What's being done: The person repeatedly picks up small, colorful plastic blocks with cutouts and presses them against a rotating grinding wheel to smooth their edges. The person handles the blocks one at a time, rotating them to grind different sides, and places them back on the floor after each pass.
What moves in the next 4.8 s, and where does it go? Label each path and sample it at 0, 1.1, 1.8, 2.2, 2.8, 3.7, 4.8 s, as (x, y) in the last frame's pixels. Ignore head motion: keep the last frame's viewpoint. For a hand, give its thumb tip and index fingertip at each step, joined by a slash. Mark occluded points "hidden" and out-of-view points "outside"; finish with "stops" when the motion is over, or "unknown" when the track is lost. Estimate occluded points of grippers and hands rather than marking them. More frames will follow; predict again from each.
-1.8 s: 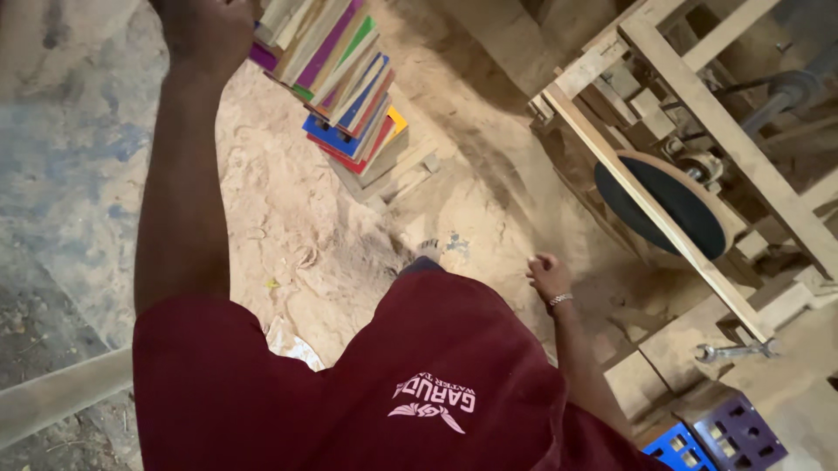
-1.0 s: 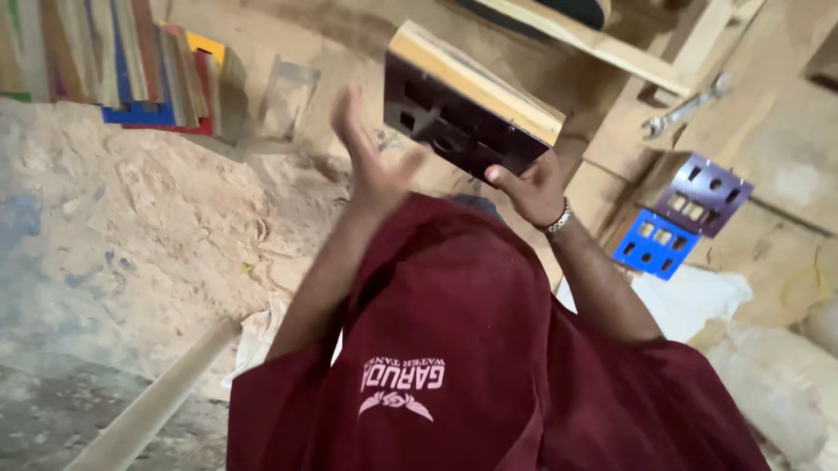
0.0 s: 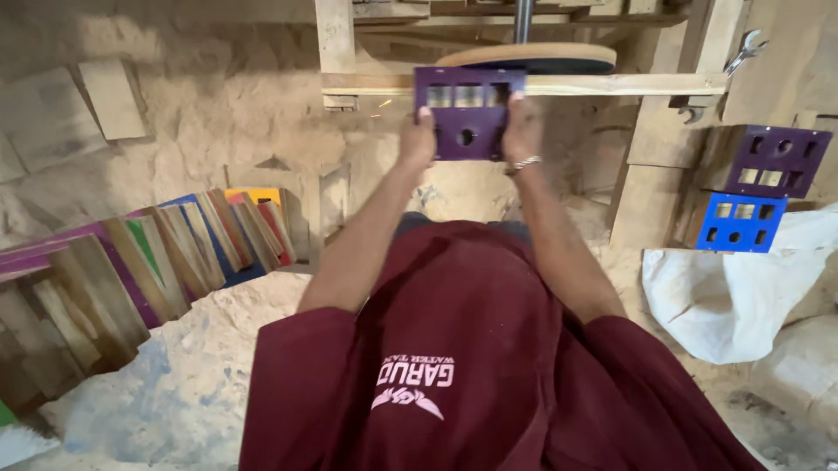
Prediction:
purple block with cutouts: (469, 114) (622, 170) (511, 96) (555, 121) (625, 166) (503, 110) (667, 172)
left hand: (424, 107)/(431, 117) (551, 201)/(545, 167) (469, 96)/(469, 104) (517, 111)/(514, 118) (579, 169)/(547, 135) (470, 108)/(473, 117) (627, 182)/(605, 151)
right hand: (515, 92)/(510, 111) (698, 188)/(685, 154) (563, 73)/(549, 95) (614, 93)/(595, 116) (686, 133)/(686, 132) (540, 97)/(528, 115) (714, 161)/(705, 169)

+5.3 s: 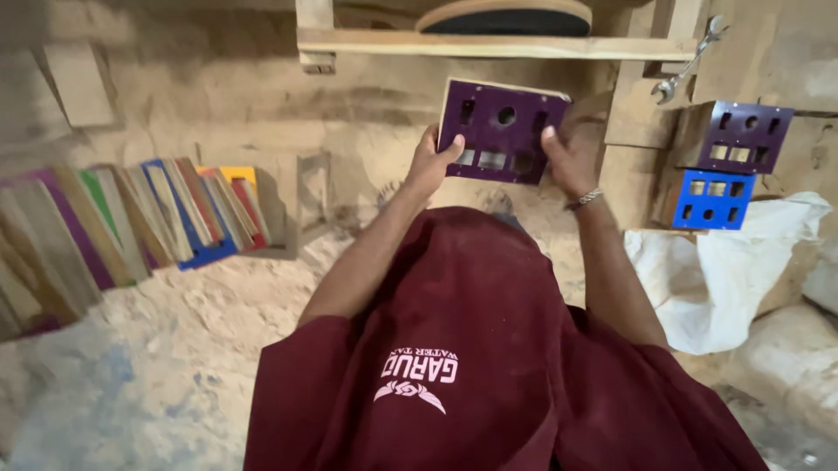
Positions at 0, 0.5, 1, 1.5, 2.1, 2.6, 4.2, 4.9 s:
purple block with cutouts: (503, 131) (464, 92) (558, 100) (569, 137) (481, 93) (487, 116) (618, 216) (689, 207)
left hand: (466, 132)/(455, 120) (437, 71)/(442, 89) (536, 75)/(532, 93) (535, 132)/(509, 107) (455, 73)/(463, 85) (463, 75)/(467, 90) (392, 219)/(388, 212) unknown
right hand: (543, 120)/(553, 98) (530, 56)/(507, 84) (633, 64)/(603, 92) (612, 113)/(634, 127) (522, 64)/(499, 81) (533, 63)/(520, 100) (658, 227)/(644, 228) (450, 204)/(454, 207)

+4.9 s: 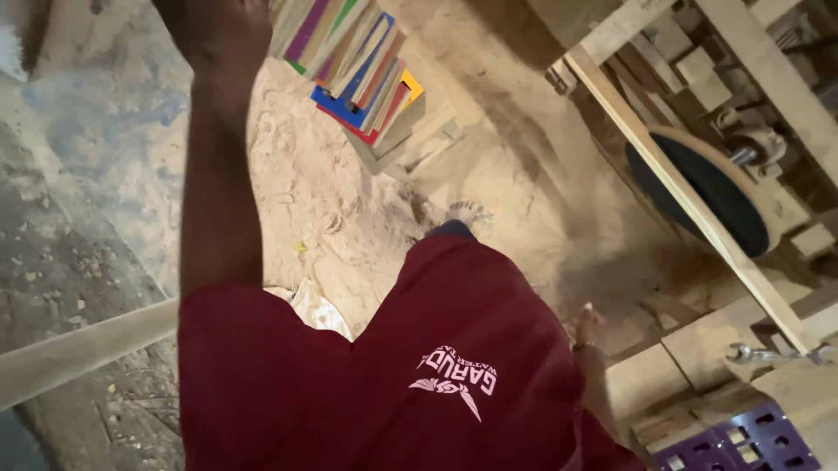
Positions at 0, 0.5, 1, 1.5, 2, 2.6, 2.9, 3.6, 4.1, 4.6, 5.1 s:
green block with cutouts: hidden (289, 20) (624, 229) (673, 199) (689, 200) (768, 250) (802, 270) (703, 260) (677, 198) (689, 225) (756, 273)
right hand: (591, 299)/(586, 301) (511, 221)/(512, 206) (619, 270)/(655, 252) (728, 216)/(712, 219) (736, 220)/(704, 232) (826, 274)/(785, 278) outside/(825, 302) (738, 272)/(774, 269) (726, 207)/(687, 213) (742, 233)/(697, 246) (811, 287)/(760, 288)

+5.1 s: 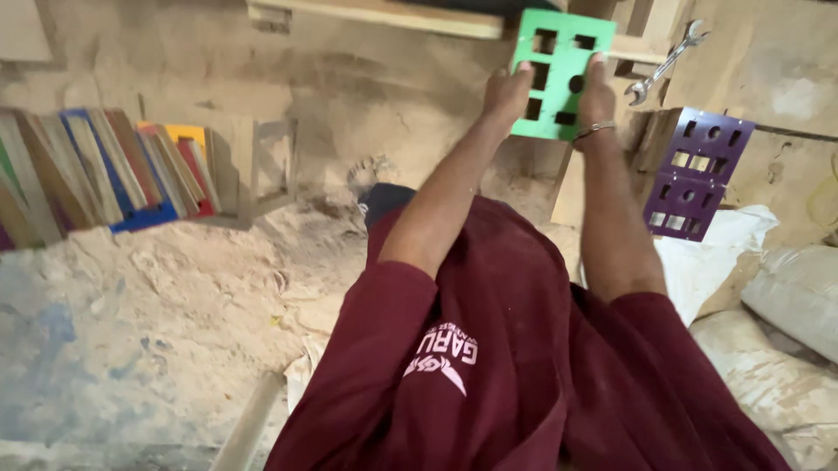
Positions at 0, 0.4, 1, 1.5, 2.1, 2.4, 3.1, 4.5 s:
green block with cutouts: (560, 76) (494, 159) (433, 63) (474, 91) (594, 77) (505, 145) (460, 77) (562, 237)
left hand: (529, 67)/(517, 77) (458, 159)/(456, 136) (386, 42)/(391, 53) (437, 69)/(439, 78) (558, 79)/(540, 74) (498, 131)/(492, 95) (435, 57)/(438, 67) (594, 216)/(595, 213)
right hand: (603, 56)/(577, 82) (507, 133)/(532, 118) (484, 36)/(474, 66) (535, 60)/(519, 90) (661, 58)/(650, 92) (554, 107)/(576, 87) (504, 53)/(488, 82) (621, 259)/(610, 253)

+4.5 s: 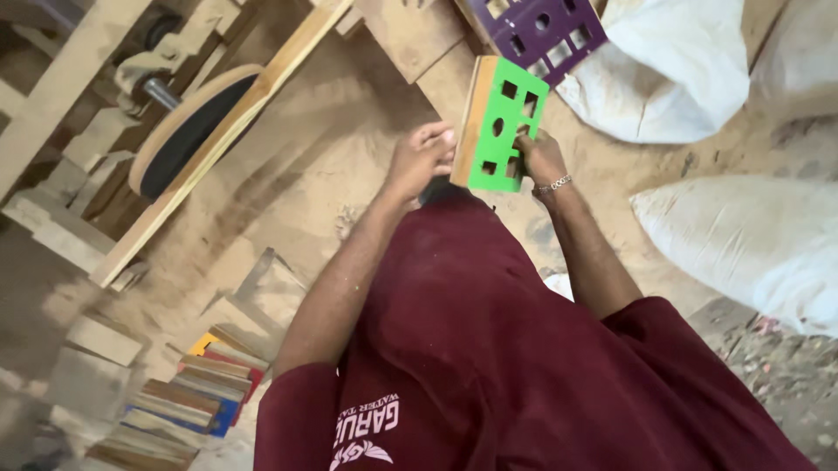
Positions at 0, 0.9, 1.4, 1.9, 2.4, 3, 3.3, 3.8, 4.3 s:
green block with cutouts: (501, 124) outside outside stops
blue block with cutouts: hidden hidden hidden hidden (149, 429) (199, 193) (199, 164) (267, 79) (273, 37)
left hand: (447, 137)/(452, 127) (317, 289)/(317, 285) outside unknown
right hand: (519, 130)/(510, 132) outside (358, 139)/(366, 137) (320, 258)/(324, 250) (264, 313)/(247, 284) (244, 114)/(252, 120) (236, 96)/(257, 121) (322, 10)/(335, 36) outside

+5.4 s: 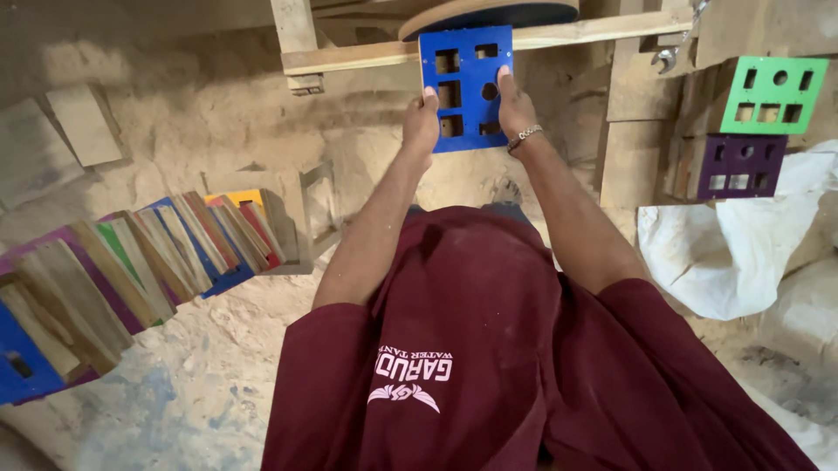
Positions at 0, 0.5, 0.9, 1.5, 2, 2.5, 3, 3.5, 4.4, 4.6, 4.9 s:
blue block with cutouts: (467, 89) (522, 89) (556, 68) (490, 171) (464, 79) (491, 74) (555, 66) (494, 149) (461, 81) (485, 77) (514, 73)
left hand: (430, 89)/(437, 98) (484, 88)/(492, 101) (516, 64)/(517, 78) (444, 166)/(440, 146) (421, 92)/(427, 100) (449, 81)/(456, 95) (511, 62)/(510, 79) (465, 159)/(459, 132) (433, 78)/(439, 92) (456, 74)/(461, 88) (478, 67)/(479, 79)
right hand: (507, 67)/(499, 87) (561, 63)/(549, 98) (601, 41)/(585, 72) (493, 143)/(519, 121) (510, 69)/(494, 90) (541, 54)/(527, 85) (609, 43)/(586, 76) (512, 136)/(533, 103) (498, 59)/(494, 93) (526, 54)/(520, 93) (551, 49)/(541, 88)

